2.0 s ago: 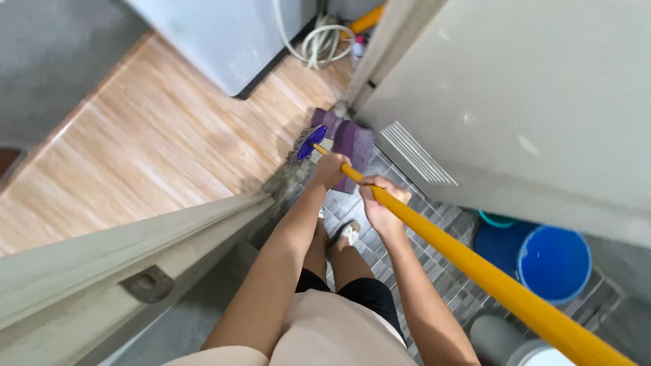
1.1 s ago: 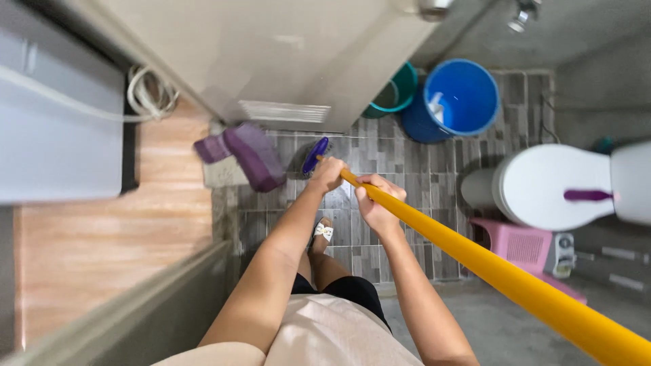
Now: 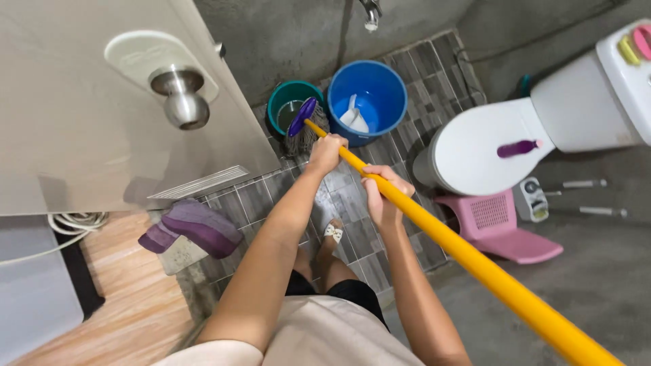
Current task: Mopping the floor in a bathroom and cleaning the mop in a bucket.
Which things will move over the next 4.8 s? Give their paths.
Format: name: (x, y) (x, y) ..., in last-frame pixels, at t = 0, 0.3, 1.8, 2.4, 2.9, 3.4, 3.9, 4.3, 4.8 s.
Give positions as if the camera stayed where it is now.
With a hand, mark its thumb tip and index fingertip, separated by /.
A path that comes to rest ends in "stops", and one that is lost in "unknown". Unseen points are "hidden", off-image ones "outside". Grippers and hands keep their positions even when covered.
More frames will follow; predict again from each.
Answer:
string mop with yellow handle and purple head: (361, 167) (385, 118) (345, 72) (356, 41) (346, 69) (345, 78) (357, 53) (354, 47) (347, 74)
left hand: (340, 151)/(345, 149) (362, 116)/(367, 110) (345, 80)/(340, 69) (344, 57)/(343, 41) (341, 83)/(340, 70) (344, 88)/(338, 79) (343, 59)/(342, 56) (342, 62)/(343, 51) (339, 89)/(336, 70)
right hand: (369, 176)/(366, 169) (404, 116)/(402, 108) (339, 60)/(337, 63) (370, 30)/(364, 30) (351, 62)/(346, 63) (349, 72)/(347, 75) (378, 29)/(373, 35) (369, 20)/(364, 27) (349, 64)/(344, 66)

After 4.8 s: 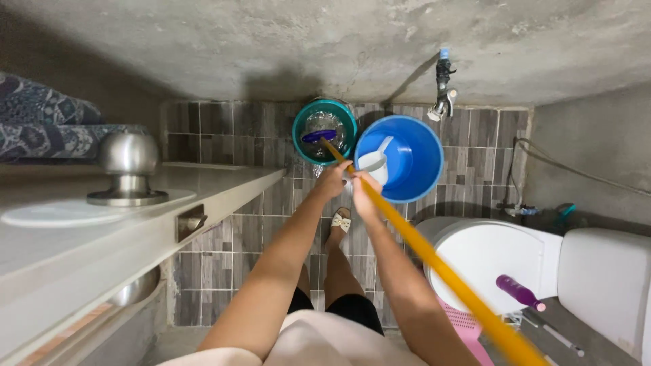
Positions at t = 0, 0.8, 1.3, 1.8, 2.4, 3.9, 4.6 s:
string mop with yellow handle and purple head: (355, 175) (402, 173) (369, 174) (363, 172) (385, 176) (368, 161) (388, 157)
left hand: (345, 178)/(350, 158) (380, 146)/(375, 142) (346, 168)/(350, 144) (341, 183)/(348, 161) (355, 159)/(346, 142) (351, 178)/(349, 145) (362, 143)/(366, 136)
right hand: (357, 176)/(353, 174) (438, 199)/(428, 196) (367, 173)/(362, 173) (368, 175)/(364, 177) (410, 204)/(406, 203) (367, 168)/(366, 165) (389, 160)/(392, 163)

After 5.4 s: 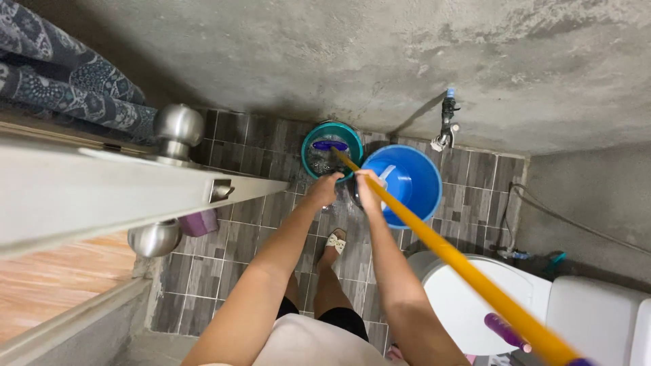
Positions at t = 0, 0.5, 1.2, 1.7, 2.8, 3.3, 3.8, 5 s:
string mop with yellow handle and purple head: (366, 179) (391, 186) (385, 186) (367, 193) (375, 200) (369, 193) (385, 205) (388, 204)
left hand: (334, 193)/(343, 176) (369, 188)/(372, 163) (371, 183)/(377, 170) (344, 203)/(353, 180) (352, 197)/(364, 181) (342, 204)/(353, 178) (370, 197)/(375, 183) (338, 212)/(346, 190)
right hand: (360, 175)/(356, 173) (413, 204)/(411, 203) (397, 202)/(393, 199) (364, 192)/(361, 193) (375, 204)/(375, 203) (376, 204)/(374, 203) (394, 232)/(399, 226) (387, 213)/(391, 212)

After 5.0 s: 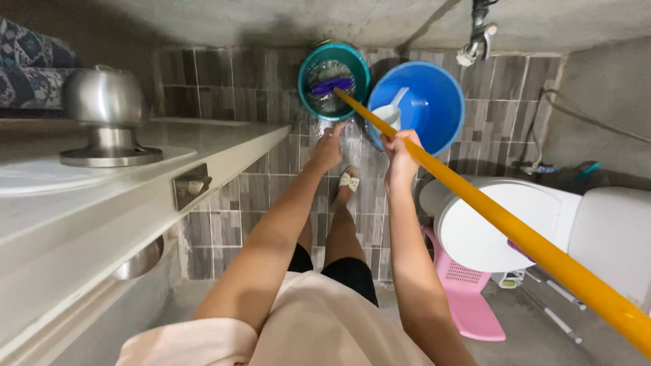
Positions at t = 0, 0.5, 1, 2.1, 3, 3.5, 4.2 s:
string mop with yellow handle and purple head: (392, 133) (411, 87) (408, 66) (314, 100) (302, 101) (300, 115) (280, 109)
left hand: (339, 151)/(344, 125) (395, 101)/(394, 80) (393, 88)/(389, 65) (318, 86)/(328, 76) (328, 70)/(323, 64) (327, 90)/(316, 83) (296, 77)/(301, 63)
right hand: (392, 143)/(396, 142) (419, 83)/(423, 79) (395, 67)/(401, 58) (339, 107)/(322, 85) (330, 71)/(335, 70) (315, 87)/(329, 82) (294, 86)/(298, 91)

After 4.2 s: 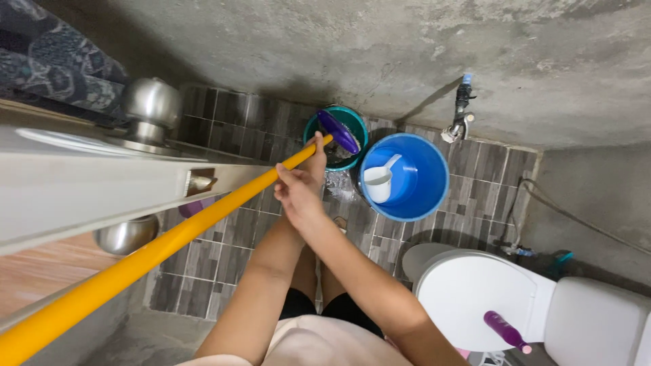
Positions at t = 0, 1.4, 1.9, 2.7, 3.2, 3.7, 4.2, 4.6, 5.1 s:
string mop with yellow handle and purple head: (269, 178) (245, 204) (256, 241) (249, 257) (241, 259) (247, 261) (254, 266) (257, 266) (267, 271)
left hand: (290, 151)/(297, 139) (332, 150)/(328, 144) (316, 164)/(319, 156) (313, 189)/(317, 177) (306, 191)/(308, 180) (314, 185)/(317, 174) (316, 199)/(320, 186) (321, 197)/(327, 187) (336, 198)/(343, 187)
right hand: (282, 167)/(285, 170) (334, 154)/(328, 145) (381, 141)/(378, 153) (373, 130)/(340, 133) (364, 133)/(351, 133) (370, 142)/(355, 141) (370, 153)/(349, 149) (373, 134)/(344, 137) (352, 142)/(332, 138)

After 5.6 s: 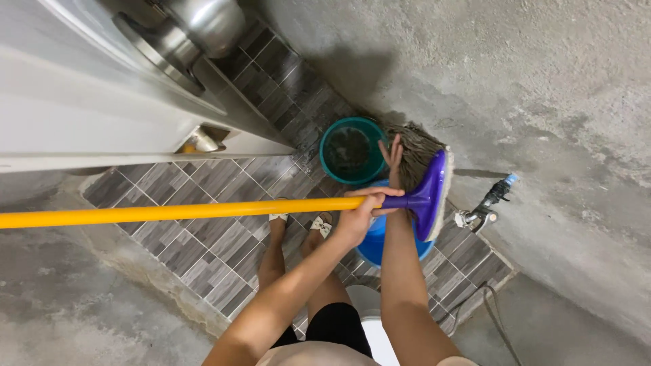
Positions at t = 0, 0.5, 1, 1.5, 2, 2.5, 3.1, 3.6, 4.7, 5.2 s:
string mop with yellow handle and purple head: (249, 208) (232, 221) (214, 194) (213, 179) (224, 185) (216, 193) (223, 185) (223, 154) (216, 163) (218, 161)
left hand: (378, 195)/(393, 193) (343, 191)/(358, 185) (312, 166)/(322, 160) (319, 159)/(329, 152) (332, 168)/(343, 161) (311, 173)/(323, 164) (323, 149)/(332, 144) (322, 136)/(326, 135) (317, 131)/(323, 132) (319, 133)/(321, 135)
right hand: (398, 154)/(381, 138) (440, 154)/(418, 134) (413, 151)/(398, 130) (391, 142)/(377, 123) (375, 145)/(359, 125) (408, 146)/(397, 123) (420, 152)/(418, 132) (387, 177)/(381, 156) (401, 159)/(414, 137) (387, 120)/(391, 128)

